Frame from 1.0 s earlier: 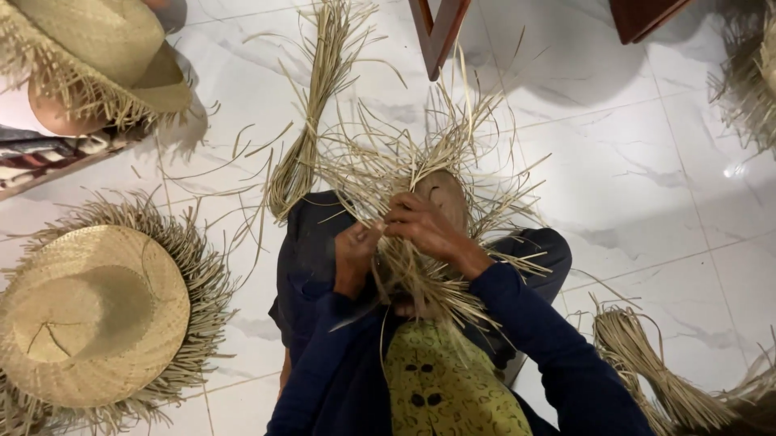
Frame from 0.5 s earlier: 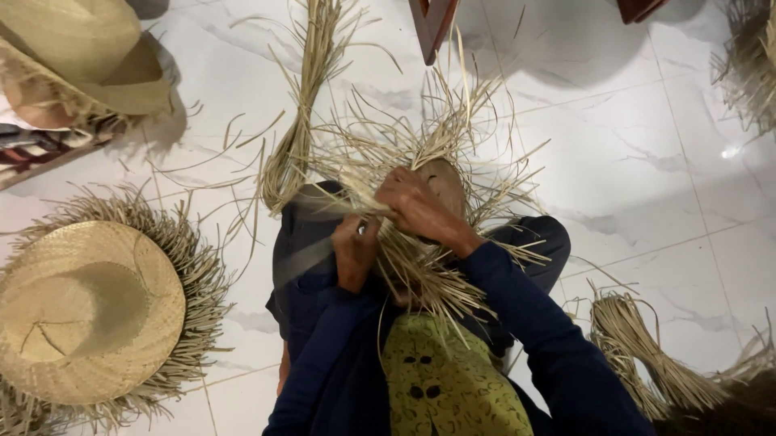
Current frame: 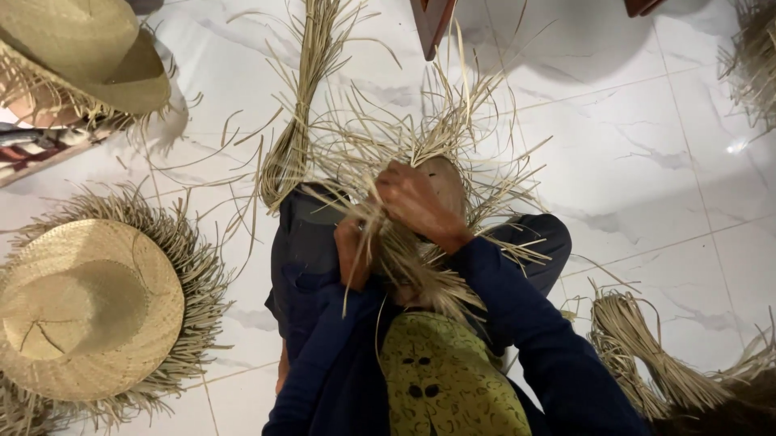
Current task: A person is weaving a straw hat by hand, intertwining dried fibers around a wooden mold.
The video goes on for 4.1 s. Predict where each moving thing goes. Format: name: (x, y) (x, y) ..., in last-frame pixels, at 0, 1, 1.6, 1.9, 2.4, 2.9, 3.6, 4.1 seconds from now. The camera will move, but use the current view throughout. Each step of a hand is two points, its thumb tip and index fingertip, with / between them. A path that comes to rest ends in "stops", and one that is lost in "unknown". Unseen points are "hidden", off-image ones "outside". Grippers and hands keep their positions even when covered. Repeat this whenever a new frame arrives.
partly woven straw hat: (400, 218) (399, 209) (397, 207) (397, 200) (397, 207) (394, 205) (402, 204) (402, 204)
left hand: (383, 215)/(380, 229) (377, 195)/(373, 216) (375, 204)/(381, 196) (394, 200)/(387, 196) (384, 199)/(382, 193) (383, 192)/(383, 190) (393, 195)/(385, 195) (389, 186)/(388, 196)
right hand: (368, 205)/(375, 195) (391, 210)/(386, 206) (402, 190)/(394, 191) (390, 176)/(390, 174) (387, 198)/(388, 200) (384, 186)/(392, 185) (402, 162)/(407, 166) (413, 198)/(399, 197)

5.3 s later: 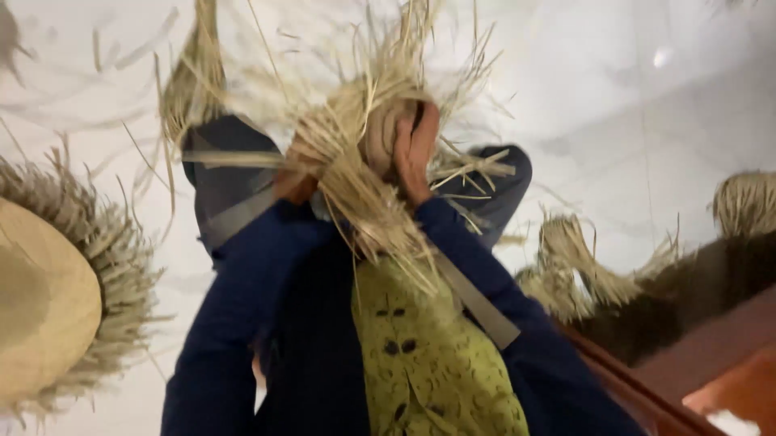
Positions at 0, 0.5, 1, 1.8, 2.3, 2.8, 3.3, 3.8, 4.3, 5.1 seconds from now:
left hand: (298, 149)/(296, 147) (308, 135)/(306, 123) (288, 226)/(285, 213) (320, 188)/(320, 177) (332, 167)/(333, 164) (338, 148)/(343, 165) (350, 137)/(343, 133) (353, 126)/(334, 127) (359, 126)/(331, 115) (343, 135)/(333, 145)
right hand: (404, 113)/(426, 92) (378, 112)/(403, 84) (371, 80)/(403, 59) (534, 154)/(482, 115) (374, 140)/(343, 130) (365, 174)/(362, 173) (381, 125)/(361, 107) (373, 136)/(346, 117) (377, 168)/(358, 163) (424, 53)/(438, 66)

